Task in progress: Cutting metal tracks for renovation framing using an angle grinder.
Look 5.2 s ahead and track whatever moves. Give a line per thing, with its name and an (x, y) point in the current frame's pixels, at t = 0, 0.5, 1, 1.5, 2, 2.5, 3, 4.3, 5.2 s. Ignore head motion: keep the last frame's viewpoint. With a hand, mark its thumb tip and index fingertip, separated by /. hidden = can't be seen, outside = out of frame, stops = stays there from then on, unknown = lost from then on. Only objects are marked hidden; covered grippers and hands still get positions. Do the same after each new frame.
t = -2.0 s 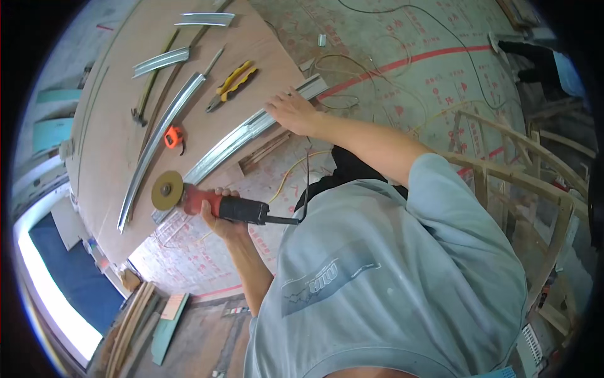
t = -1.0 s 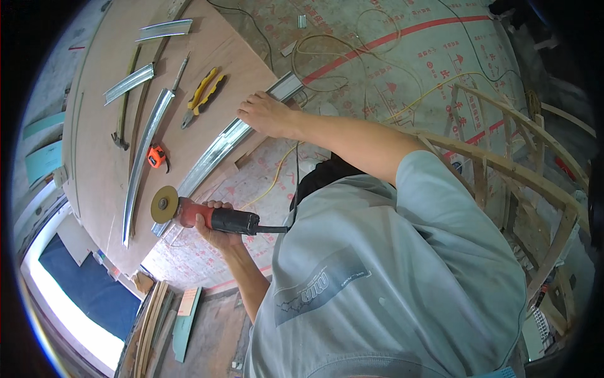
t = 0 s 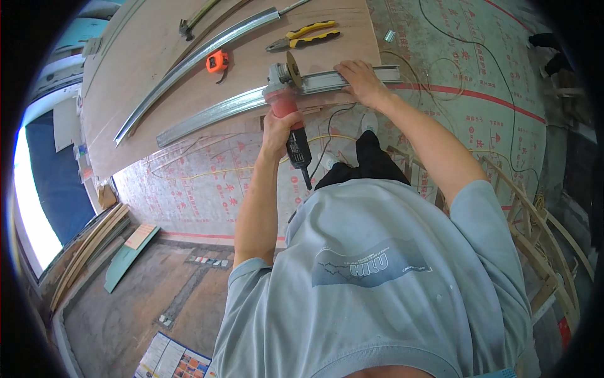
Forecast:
red and black angle grinder: (286, 110) (287, 111) (287, 113) (291, 128) (245, 177) (214, 180) (206, 167) (205, 151) (208, 150)
short metal track piece: (347, 78) (349, 79) (350, 78) (351, 77) (323, 65) (264, 92) stops
left hand: (301, 114)/(294, 108) (303, 117)/(297, 111) (301, 118)/(297, 114) (306, 135)/(300, 128) (259, 177)/(253, 169) (225, 182)/(223, 175) (214, 170)/(216, 164) (212, 155)/(213, 150) (214, 153)/(216, 149)

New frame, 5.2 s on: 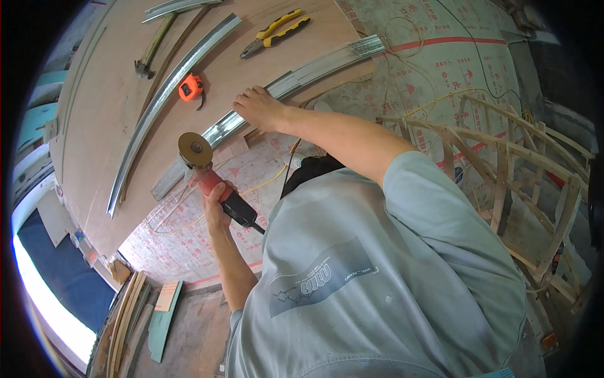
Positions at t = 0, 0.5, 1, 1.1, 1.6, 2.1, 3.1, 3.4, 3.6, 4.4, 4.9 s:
red and black angle grinder: (212, 183) (217, 177) (218, 161) (218, 161) (221, 160) (231, 171) (178, 246) (173, 240) (166, 231) (165, 220) (166, 219)
short metal track piece: (249, 109) (254, 107) (261, 103) (261, 103) (261, 102) (263, 100) (198, 154) stops
left hand: (221, 184)/(220, 180) (226, 175)/(224, 171) (230, 159)/(225, 157) (230, 158)/(226, 156) (233, 159)/(229, 156) (241, 168)/(237, 164) (182, 243)/(181, 236) (176, 238)/(176, 230) (170, 229)/(172, 222) (168, 219)/(171, 211) (170, 218)/(173, 211)
right hand: (244, 113)/(237, 108) (256, 110)/(241, 103) (262, 112)/(242, 100) (263, 113)/(243, 100) (264, 111)/(243, 99) (262, 111)/(243, 99) (195, 166)/(182, 159) (194, 159)/(185, 154) (195, 157)/(189, 152) stops

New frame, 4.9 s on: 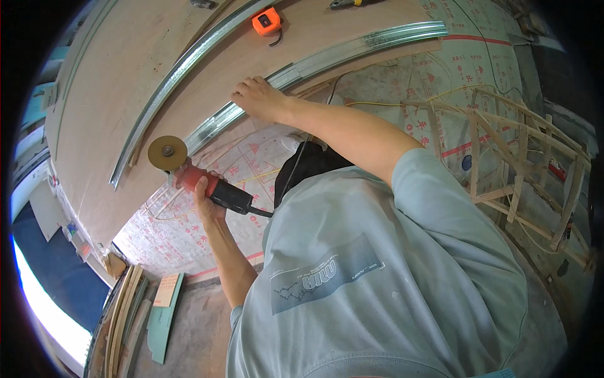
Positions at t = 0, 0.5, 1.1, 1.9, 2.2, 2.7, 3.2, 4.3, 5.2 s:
red and black angle grinder: (196, 180) (197, 178) (199, 177) (213, 157) (214, 154) (217, 157) (225, 165) (196, 156) (498, 68)
short metal track piece: (247, 97) (247, 99) (251, 99) (257, 99) (258, 98) (257, 98) (260, 94) (213, 79) (213, 79)
long metal track: (307, 66) (307, 66) (307, 66) (307, 66) (307, 66) (307, 66) (307, 66) (307, 66) (337, 48)
left hand: (204, 178)/(205, 171) (204, 176)/(205, 169) (205, 174)/(206, 167) (226, 156)/(221, 151) (228, 154)/(222, 148) (232, 157)/(226, 151) (239, 166)/(234, 160) (206, 156)/(206, 137) (326, 63)/(311, 37)
right hand: (243, 104)/(237, 99) (241, 106)/(239, 101) (244, 106)/(238, 100) (258, 107)/(239, 95) (259, 107)/(240, 94) (259, 106)/(240, 93) (261, 101)/(240, 89) (260, 184)/(246, 149) (504, 98)/(512, 78)

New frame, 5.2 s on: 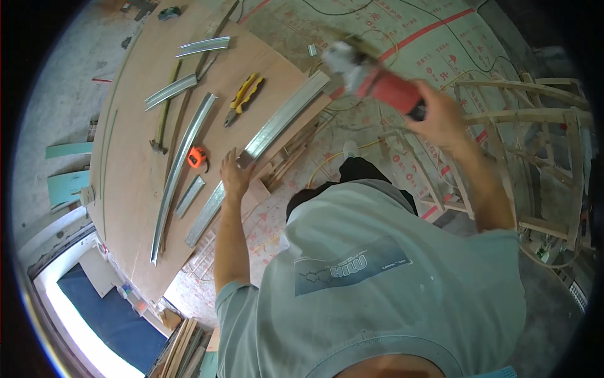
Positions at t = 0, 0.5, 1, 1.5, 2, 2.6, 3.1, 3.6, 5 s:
red and black angle grinder: (382, 85) (548, 58) (423, 90) (399, 90) (353, 82) (313, 100) (314, 102) stops
long metal track: (257, 146) (259, 148) (263, 147) (257, 150) (287, 118) (295, 110) stops
left hand: (253, 164)/(235, 148) (255, 167)/(245, 149) (260, 164)/(250, 145) (254, 166)/(243, 149) (299, 122)/(288, 106) (308, 116)/(300, 103) (310, 116)/(293, 93) (312, 115)/(294, 96) (311, 113)/(295, 102)
right hand: (408, 116)/(409, 81) (555, 106)/(563, 79) (422, 127)/(432, 107) (401, 121)/(408, 104) (365, 120)/(370, 99) (330, 131)/(338, 114) (330, 133)/(338, 115) (331, 134)/(338, 113) (335, 136)/(342, 119)

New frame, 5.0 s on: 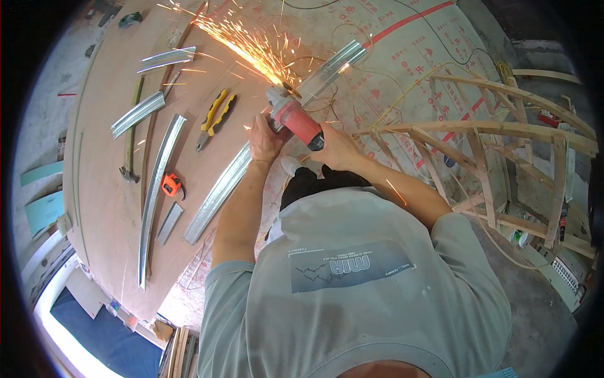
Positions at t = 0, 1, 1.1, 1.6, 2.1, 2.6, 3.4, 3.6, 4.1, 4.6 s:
red and black angle grinder: (295, 119) (300, 123) (301, 124) (303, 126) (301, 128) (301, 125) (306, 126) (305, 127) (309, 127) (333, 125)
long metal track: (269, 125) (268, 127) (269, 128) (268, 128) (268, 128) (264, 128) (264, 126) (263, 127) (236, 158) (235, 157)
left hand: (288, 127)/(270, 117) (291, 128)/(271, 120) (291, 128)/(271, 120) (285, 126)/(270, 119) (284, 126)/(269, 122) (280, 125)/(268, 118) (285, 126)/(269, 119) (284, 127)/(268, 119) (280, 126)/(267, 118) (264, 146)/(245, 122)
right hand: (315, 155)/(321, 135) (318, 159)/(324, 136) (316, 160)/(322, 138) (320, 162)/(329, 142) (322, 165)/(328, 145) (320, 162)/(327, 142) (324, 162)/(331, 141) (324, 163)/(331, 141) (326, 166)/(334, 144) (346, 167)/(353, 146)

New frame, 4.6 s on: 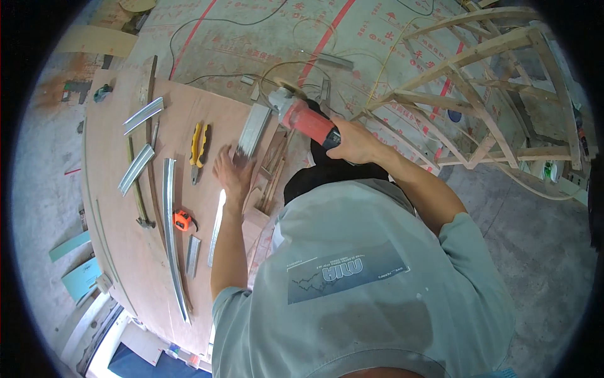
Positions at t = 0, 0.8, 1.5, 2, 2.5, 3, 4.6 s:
red and black angle grinder: (305, 118) (350, 73) (384, 4) outside outside (146, 49) (175, 23)
long metal track: (229, 180) (234, 187) (236, 186) (235, 185) (234, 185) (246, 111) hidden
yellow power cable: (316, 62) (316, 62) (316, 62) (316, 62) (316, 62) (316, 62) outside
left hand: (253, 160)/(228, 145) (239, 210)/(222, 197) (238, 210)/(223, 198) (238, 210)/(224, 198) (230, 198)/(206, 187) (167, 41)/(178, 36) (182, 20)/(182, 29)
right hand: (332, 154)/(333, 131) (363, 115)/(359, 95) (400, 44)/(382, 38) outside unknown

